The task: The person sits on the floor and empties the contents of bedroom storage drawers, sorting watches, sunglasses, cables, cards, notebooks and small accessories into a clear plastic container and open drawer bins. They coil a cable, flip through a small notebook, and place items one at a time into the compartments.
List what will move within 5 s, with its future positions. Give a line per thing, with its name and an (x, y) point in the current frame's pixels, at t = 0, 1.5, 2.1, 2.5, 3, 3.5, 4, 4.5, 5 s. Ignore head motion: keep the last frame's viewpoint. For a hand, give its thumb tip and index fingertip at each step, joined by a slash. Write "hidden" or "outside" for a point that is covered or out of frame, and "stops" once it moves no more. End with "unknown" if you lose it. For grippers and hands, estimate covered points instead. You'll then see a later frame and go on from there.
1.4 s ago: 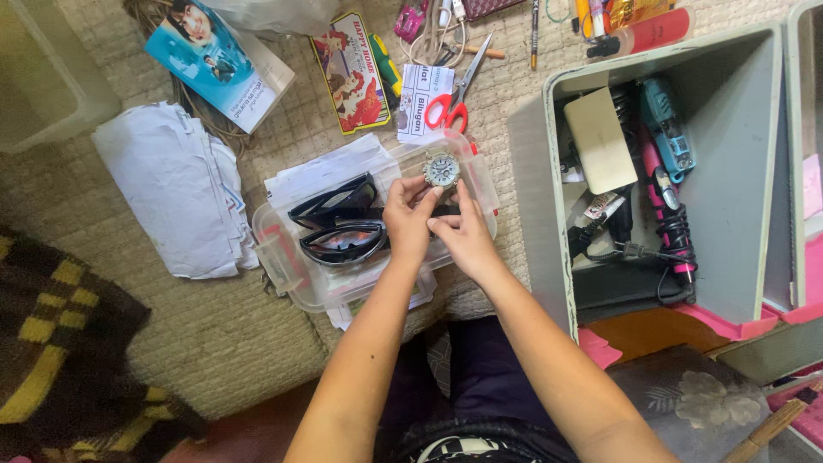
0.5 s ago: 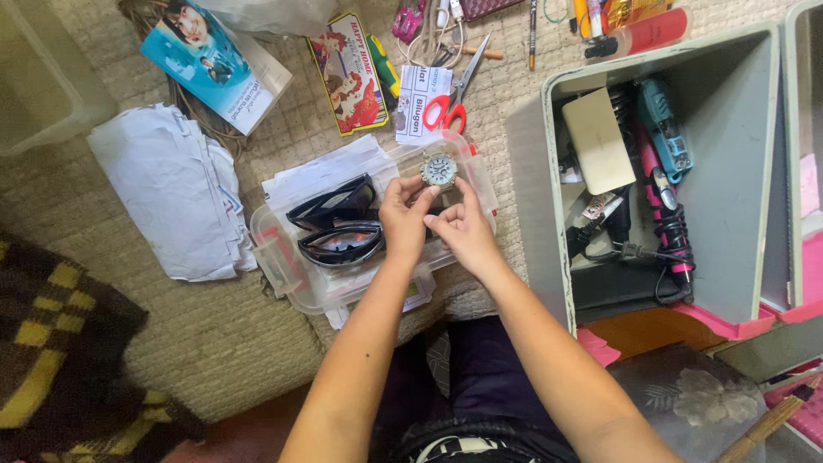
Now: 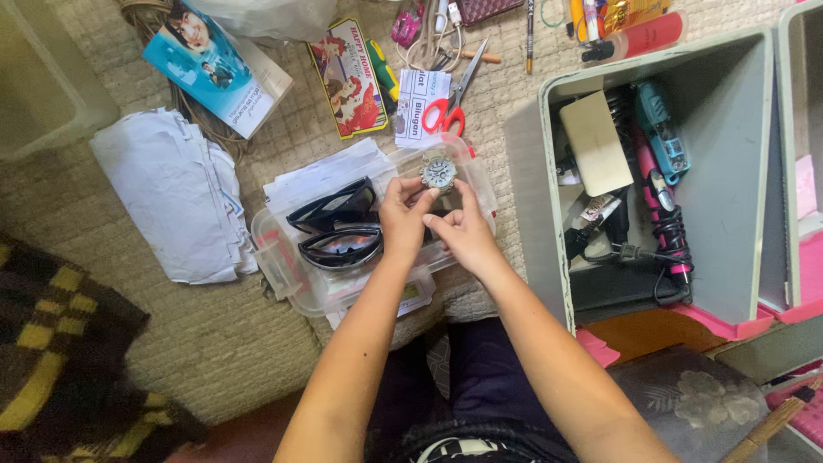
red illustrated card pack: (347, 78) (347, 78) (347, 78) (347, 78) (347, 78) (347, 78) (347, 78) (347, 78) (324, 80)
left hand: (436, 189)/(423, 179) (432, 195)/(418, 171) (413, 200)/(404, 187) (409, 345)/(425, 336) (441, 406)/(464, 384) (436, 421)/(466, 384) (413, 410)/(466, 386) (399, 127)/(400, 84) (332, 130)/(332, 108)
right hand: (428, 220)/(457, 181) (460, 256)/(465, 225) (461, 249)/(461, 224) (449, 209)/(451, 207) (428, 208)/(431, 200) (417, 208)/(421, 196) (407, 167)/(410, 155) (438, 115)/(446, 95) (405, 104)/(389, 90)

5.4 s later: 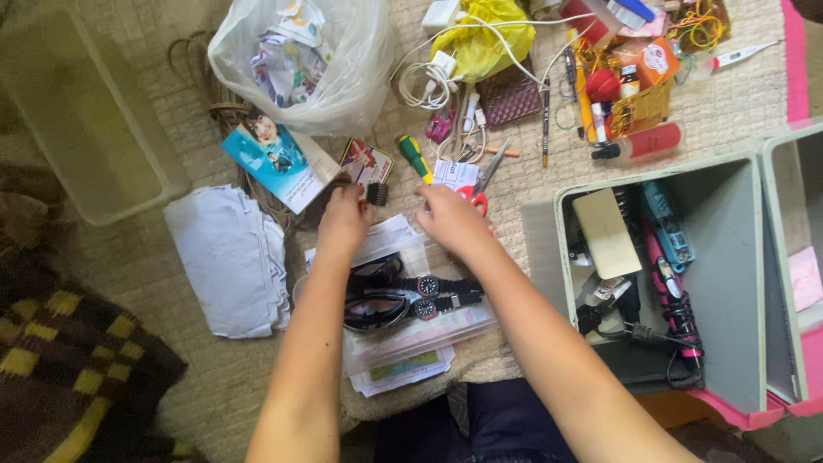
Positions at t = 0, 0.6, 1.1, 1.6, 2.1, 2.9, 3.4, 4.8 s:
red illustrated card pack: (361, 167) (360, 185) stops
small black comb clip: (377, 193) (435, 170) (501, 171) hidden hidden hidden hidden hidden
white charger with cable: (440, 15) (440, 15) (440, 15) (444, 15) (460, 157) (443, 234) (427, 300) outside
yellow plastic bag: (484, 39) (484, 39) (484, 39) (489, 16) (502, 112) (486, 163) (498, 173) (498, 173)
left hand: (376, 207)/(365, 185) (439, 192)/(421, 170) (473, 108)/(463, 73) (520, 113)/(542, 83) (485, 198)/(493, 165) (398, 306)/(415, 234) (415, 429)/(455, 428) (240, 424)/(272, 419)
right hand: (417, 211)/(417, 191) (466, 252)/(465, 222) (493, 283)/(487, 256) (513, 284)/(506, 257) (493, 267)/(493, 238) (454, 204)/(474, 174) (449, 352)/(428, 313) unknown

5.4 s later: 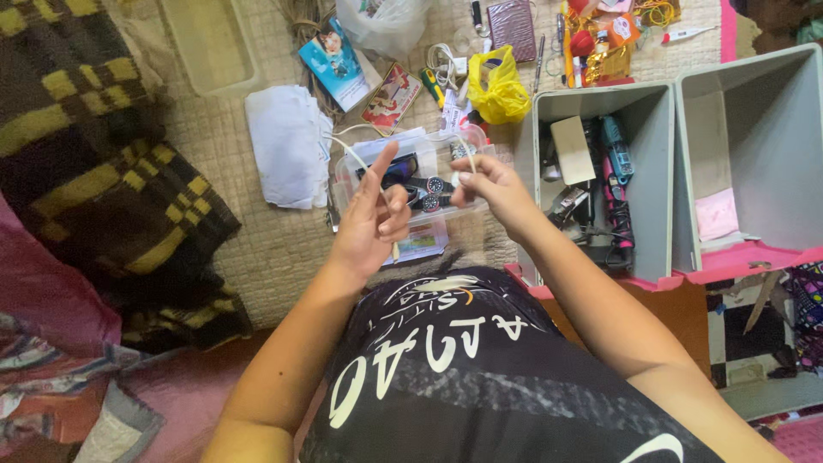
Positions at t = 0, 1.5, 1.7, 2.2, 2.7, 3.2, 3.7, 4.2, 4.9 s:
white charger with cable: (458, 177) (415, 217) (402, 250) (424, 209) (425, 206) (415, 230) (436, 194) (409, 183) (457, 197)
left hand: (367, 177)/(392, 153) (374, 135)/(418, 109) (339, 102)/(378, 84) (432, 185)/(460, 205) (385, 145)/(423, 149) (352, 96)/(378, 79) (411, 164)/(447, 202) (385, 134)/(423, 53) (443, 191)/(459, 204)
right hand: (466, 177)/(455, 171) (417, 223)/(405, 228) (419, 262)/(405, 261) (446, 175)/(448, 164) (435, 182)/(435, 193) (436, 239)/(421, 222) (456, 155)/(462, 156) (444, 218)/(438, 219) (490, 156)/(475, 148)

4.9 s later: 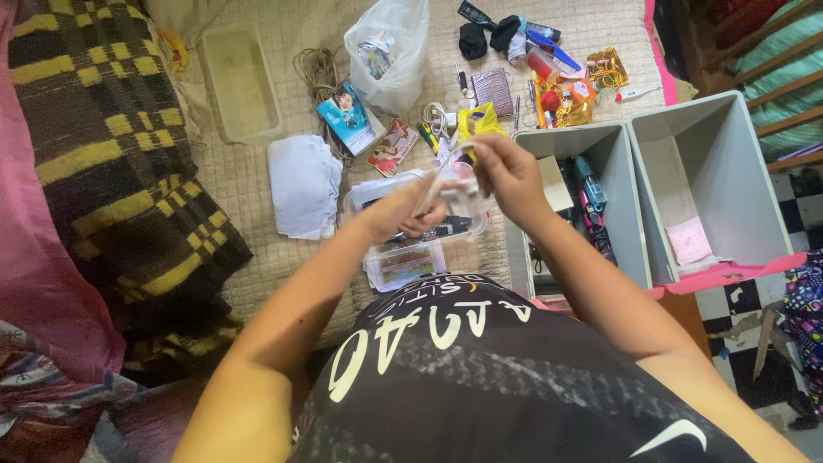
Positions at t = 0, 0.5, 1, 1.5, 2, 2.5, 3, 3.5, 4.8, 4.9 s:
white charger with cable: (455, 188) (428, 188) (417, 182) (432, 217) (457, 205) (463, 191) (462, 197) (456, 192) stops
left hand: (443, 181)/(457, 197) (420, 131)/(468, 140) (456, 182)/(430, 211) (447, 184)/(431, 241) (427, 165)/(441, 187) (421, 185)/(441, 163) (403, 185)/(398, 173) (423, 192)/(419, 176) (415, 200)/(427, 176) (417, 199)/(424, 176)
right hand: (480, 150)/(468, 146) (450, 202)/(440, 198) (435, 228)/(429, 212) (441, 251)/(439, 176) (453, 209)/(441, 192) (475, 174)/(457, 171) (471, 188)/(460, 182) (452, 200)/(449, 183) (468, 174)/(460, 160) (467, 172)/(458, 156)

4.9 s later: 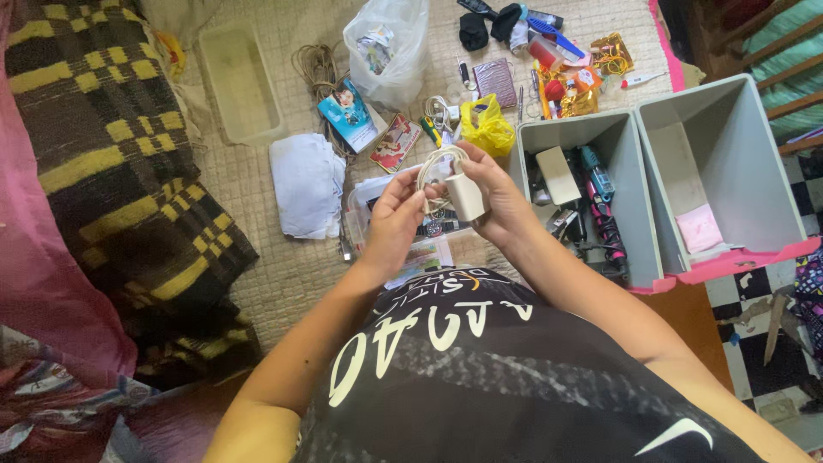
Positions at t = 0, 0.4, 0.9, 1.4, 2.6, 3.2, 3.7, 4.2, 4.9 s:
white charger with cable: (454, 188) (439, 190) (421, 139) (377, 123) (258, 42) (263, 48) stops
small blue paperback book: (351, 116) (351, 116) (351, 116) (351, 116) (351, 116) (351, 116) (360, 111) (404, 108) (404, 112)
beige extension cord: (320, 85) (320, 85) (320, 85) (320, 85) (320, 85) (320, 85) (320, 85) (320, 85) (346, 82)
left hand: (418, 193)/(424, 170) (400, 167)/(403, 165) (399, 157)/(397, 135) (379, 133)/(363, 123) (259, 33)/(253, 42) (272, 48)/(250, 32) (363, 117)/(330, 106) (380, 106)/(362, 94) (371, 92)/(327, 84)
right hand: (468, 164)/(458, 148) (452, 168)/(442, 153) (445, 117)/(430, 111) (397, 102)/(392, 96) (406, 207)/(403, 208) (416, 212)/(411, 213) (409, 211)/(403, 216) (419, 202)/(413, 206) (438, 205)/(433, 208)

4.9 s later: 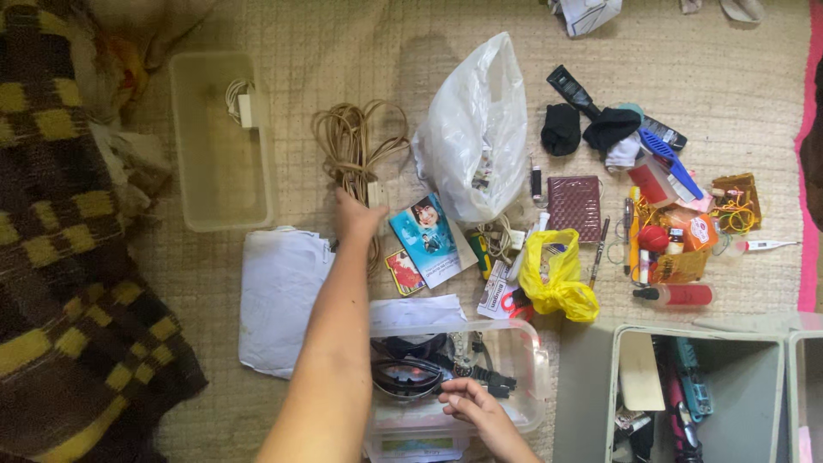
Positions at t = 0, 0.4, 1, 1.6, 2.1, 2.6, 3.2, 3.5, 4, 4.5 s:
small blue paperback book: (431, 240) (431, 240) (431, 240) (431, 240) (430, 244) (432, 259) (444, 325) (452, 332) (443, 316) (440, 336)
beige extension cord: (359, 174) (322, 175) (213, 179) (321, 167) (318, 180) stops
left hand: (391, 203)/(330, 177) (338, 192)/(317, 165) (218, 215)/(208, 167) (357, 190)/(292, 163) (437, 258)/(404, 251) (433, 263)/(414, 249) (423, 333)/(431, 314) (423, 327)/(443, 326) (447, 323)/(435, 307) (451, 346)/(418, 313)
right hand: (454, 397)/(446, 387) (448, 399)/(439, 386) (394, 376)/(389, 362) (429, 379)/(425, 364) (438, 371)/(435, 355) (466, 380)/(464, 359) (472, 324)/(478, 308) (485, 323)/(477, 316) (567, 208)/(601, 197) (584, 212)/(618, 204)

